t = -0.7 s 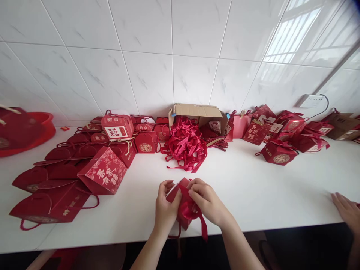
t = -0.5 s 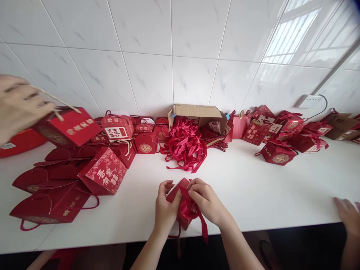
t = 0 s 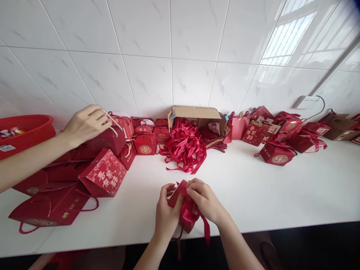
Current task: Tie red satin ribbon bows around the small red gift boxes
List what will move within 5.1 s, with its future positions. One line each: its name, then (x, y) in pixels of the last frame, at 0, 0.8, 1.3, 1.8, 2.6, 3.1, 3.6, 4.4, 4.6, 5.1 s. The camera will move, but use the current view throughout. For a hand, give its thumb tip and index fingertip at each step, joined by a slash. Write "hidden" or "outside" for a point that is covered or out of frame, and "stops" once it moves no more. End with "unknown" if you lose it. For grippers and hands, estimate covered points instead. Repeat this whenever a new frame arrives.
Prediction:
small red gift box with cord handles: (184, 206) (189, 209) (189, 209) (189, 209) (194, 219) (192, 229) (189, 232) stops
red satin ribbon: (191, 207) (185, 199) (189, 199) (192, 197) (196, 201) (195, 209) (189, 214) (195, 176) (197, 183) (185, 190)
left hand: (183, 193)/(176, 187) (143, 197)/(138, 201) (167, 204)/(169, 195) (154, 194)/(156, 189) (169, 165)/(168, 165) (181, 168)/(181, 170) (171, 174)/(174, 165) (202, 181)/(189, 159) (204, 184)/(191, 162) (184, 169)/(187, 170)
right hand: (188, 189)/(192, 202) (220, 207)/(217, 210) (227, 214)/(223, 197) (239, 202)/(237, 200) (241, 172)/(235, 165) (234, 173)/(230, 168) (228, 176)/(226, 172) (206, 182)/(197, 174) (203, 188)/(192, 185) (203, 189)/(188, 187)

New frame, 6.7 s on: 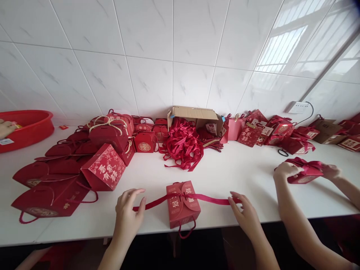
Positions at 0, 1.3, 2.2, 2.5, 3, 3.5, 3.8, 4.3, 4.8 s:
red satin ribbon: (182, 195) (188, 193) (187, 193) (189, 194) (188, 191) (196, 195) (191, 186) (186, 189) (188, 189)
left hand: (145, 199)/(145, 193) (180, 196)/(176, 187) (177, 193)/(180, 184) (178, 190)/(172, 200) (180, 199)/(172, 213) (198, 181)/(196, 198) (187, 180)/(189, 179) (183, 190)/(183, 191) (185, 191)/(183, 191)
right hand: (231, 199)/(229, 196) (213, 189)/(211, 204) (190, 195)/(188, 196) (192, 193)/(189, 196) (191, 192)/(190, 192) (187, 198)/(185, 201) (190, 190)/(188, 202) (190, 189)/(187, 187) (193, 192)/(189, 189)

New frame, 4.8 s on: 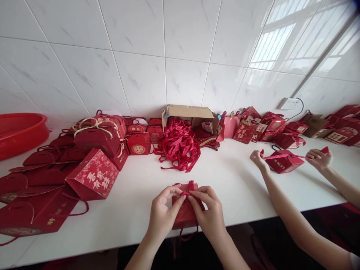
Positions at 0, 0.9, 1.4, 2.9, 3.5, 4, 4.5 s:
red satin ribbon: (187, 193) (189, 194) (186, 199) (183, 207) (183, 206) (187, 202) (187, 204)
left hand: (184, 195)/(181, 195) (181, 196)/(184, 195) (180, 198)/(183, 196) (173, 193)/(184, 174) (181, 197)/(188, 194) (185, 196)/(186, 197) (189, 198)/(186, 203)
right hand: (192, 196)/(188, 192) (187, 199)/(183, 203) (191, 208)/(186, 200) (193, 204)/(179, 209) (192, 207)/(179, 212) (195, 205)/(182, 213) (197, 199)/(191, 203)

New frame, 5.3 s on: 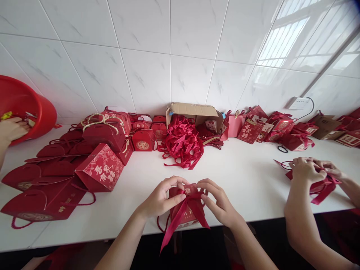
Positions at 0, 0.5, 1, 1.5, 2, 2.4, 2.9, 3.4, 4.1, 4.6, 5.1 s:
small red gift box with cord handles: (186, 207) (183, 208) (184, 207) (186, 208) (186, 207) (186, 206) (187, 206) (188, 206) (253, 143) stops
red satin ribbon: (189, 198) (185, 200) (190, 199) (192, 200) (192, 200) (192, 198) (191, 199) (187, 199) (255, 135) stops
red satin ribbon: hidden hidden hidden hidden hidden hidden hidden hidden hidden (203, 197) (199, 219)
left hand: (184, 195)/(189, 187) (181, 193)/(183, 189) (187, 202)/(187, 197) (192, 201)/(190, 201) (191, 200)/(189, 199) (192, 204)/(189, 197) (190, 200)/(187, 202) (177, 185)/(178, 174) (175, 175)/(178, 169) unknown
right hand: (203, 197)/(193, 190) (190, 200)/(185, 203) (196, 200)/(197, 199) (199, 199)/(209, 207) (202, 194)/(210, 204) (201, 188)/(209, 198) (200, 183)/(208, 194) (198, 234)/(191, 178) (208, 196)/(208, 187) (203, 192)/(194, 194) (227, 190)/(224, 186)

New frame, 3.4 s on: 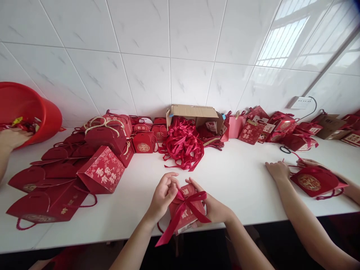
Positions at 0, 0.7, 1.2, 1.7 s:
small red gift box with cord handles: (187, 208) (254, 144) stops
red satin ribbon: (187, 201) (256, 136) stops
red satin ribbon: hidden hidden (203, 199) (198, 221)
left hand: (176, 187)/(178, 176) (175, 176)/(178, 171) unknown
right hand: (197, 236)/(191, 180) (208, 198)/(209, 189) (203, 194)/(194, 196) (228, 192)/(224, 188)

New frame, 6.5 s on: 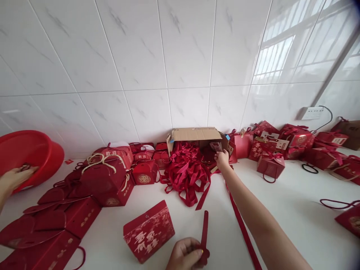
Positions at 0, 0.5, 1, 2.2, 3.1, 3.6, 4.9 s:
red floral gift box: (150, 232) (150, 232) (150, 232) (150, 232) (188, 269) (190, 263) outside
dark red handle strap: (204, 238) outside outside outside (185, 265) (187, 264) outside
left hand: (205, 250)/(203, 250) outside outside outside (178, 262)/(183, 257) outside/(177, 253) outside
right hand: (215, 145)/(215, 144) outside outside outside (190, 267)/(186, 268) (191, 257)/(197, 250) outside

